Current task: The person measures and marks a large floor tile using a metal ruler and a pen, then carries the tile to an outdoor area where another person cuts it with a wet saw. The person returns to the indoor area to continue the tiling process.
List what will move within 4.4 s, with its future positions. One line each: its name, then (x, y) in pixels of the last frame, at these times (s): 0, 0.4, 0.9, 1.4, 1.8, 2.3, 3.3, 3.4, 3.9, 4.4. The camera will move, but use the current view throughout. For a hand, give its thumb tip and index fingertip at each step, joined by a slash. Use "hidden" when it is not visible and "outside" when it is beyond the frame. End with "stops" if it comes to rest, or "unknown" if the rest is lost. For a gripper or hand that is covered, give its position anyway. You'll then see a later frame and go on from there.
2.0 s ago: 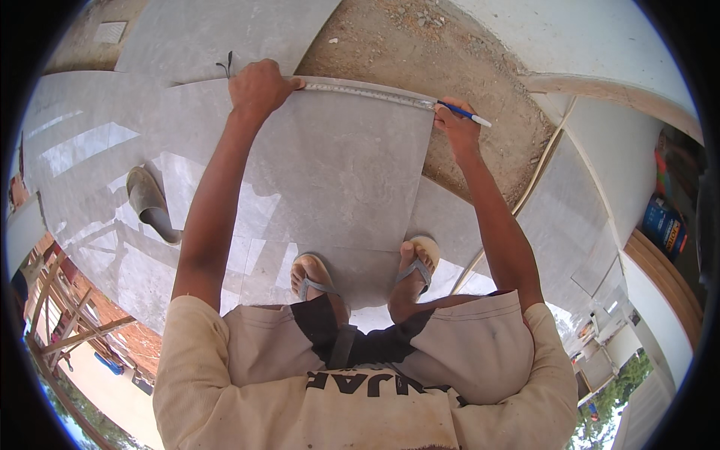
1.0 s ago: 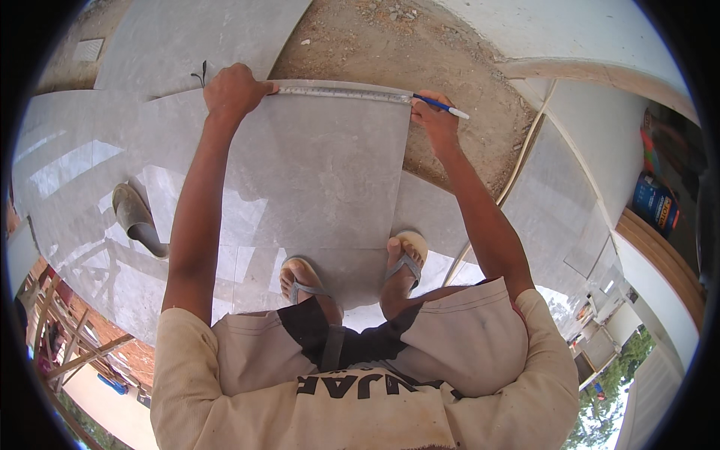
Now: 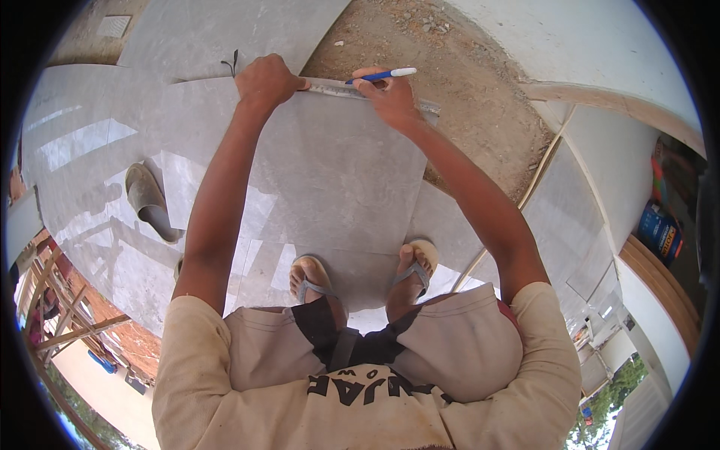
blue and white pen: (380, 75) (364, 73) (367, 76) (386, 80) (403, 84) (422, 88) (455, 99) (457, 99) (468, 104) (471, 107)
right hand: (356, 82)/(357, 77) (341, 83)/(343, 78) (347, 84)/(350, 80) (367, 87)/(369, 83) (383, 91)/(385, 86) (399, 94)/(401, 91) (434, 102)/(435, 99) (437, 102)/(437, 100) (447, 105)/(447, 103) (452, 106)/(451, 103)

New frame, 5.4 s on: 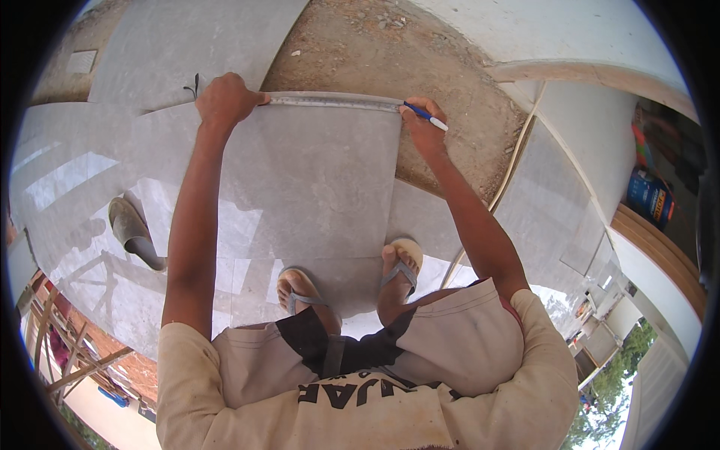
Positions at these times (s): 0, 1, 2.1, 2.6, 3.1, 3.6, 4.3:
blue and white pen: (424, 115) (430, 112) (430, 109) (439, 97) (435, 97) (423, 96) (393, 91)
left hand: (263, 95)/(237, 101) (280, 100)/(250, 99) (280, 98)/(250, 99) (280, 97)/(250, 99) (280, 98)/(250, 97) stops
right hand: (405, 108)/(408, 104) (402, 108)/(408, 104) (403, 107)/(408, 102) (418, 97)/(418, 93) (414, 101)/(414, 99) (402, 101)/(403, 98) (373, 98)/(374, 95)

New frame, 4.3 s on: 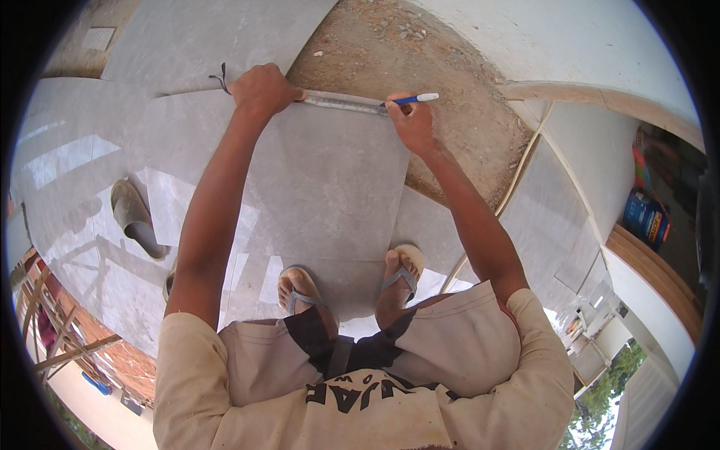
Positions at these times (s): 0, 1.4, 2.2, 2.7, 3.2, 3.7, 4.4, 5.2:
metal tape measure: (332, 102) (311, 97) (272, 137) (186, 163) (133, 181) (143, 184) (138, 190) (138, 188)
blue and white pen: (409, 100) (346, 80) (457, 107) (447, 132) (430, 190) (444, 161) (410, 82) outside
left hand: (298, 96)/(274, 89) (300, 95)/(275, 88) (302, 139)/(276, 140) (205, 151)/(191, 160) (137, 163)/(131, 173) (155, 174)/(138, 177) (155, 189)/(146, 189) (156, 185)/(158, 200)
right hand: (390, 106)/(391, 102) (326, 89)/(327, 85) (438, 105)/(439, 98) (431, 146)/(434, 142) (426, 205)/(435, 197) (441, 179)/(450, 171) (410, 101)/(416, 97) (401, 155)/(399, 155)

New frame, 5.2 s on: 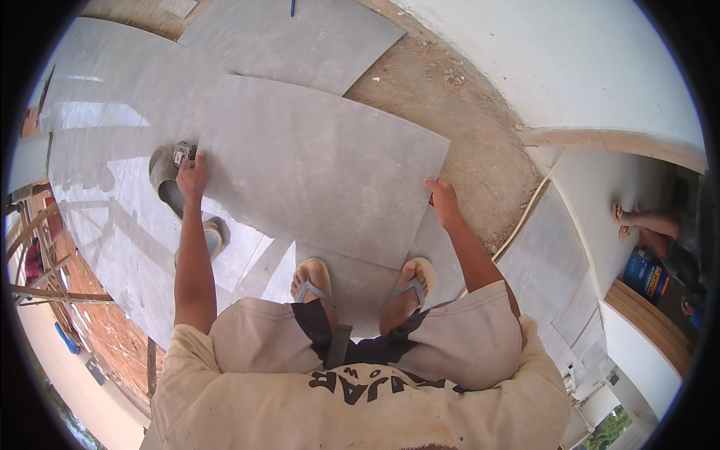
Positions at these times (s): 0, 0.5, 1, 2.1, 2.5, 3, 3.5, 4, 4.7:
large grey floor tile: (315, 165) (293, 162) hidden hidden hidden hidden outside outside outside
left hand: (201, 155)/(198, 170) (157, 169)/(163, 185) (80, 404)/(104, 414) outside outside outside outside outside outside
right hand: (428, 180)/(425, 181) (451, 172)/(446, 175) unknown

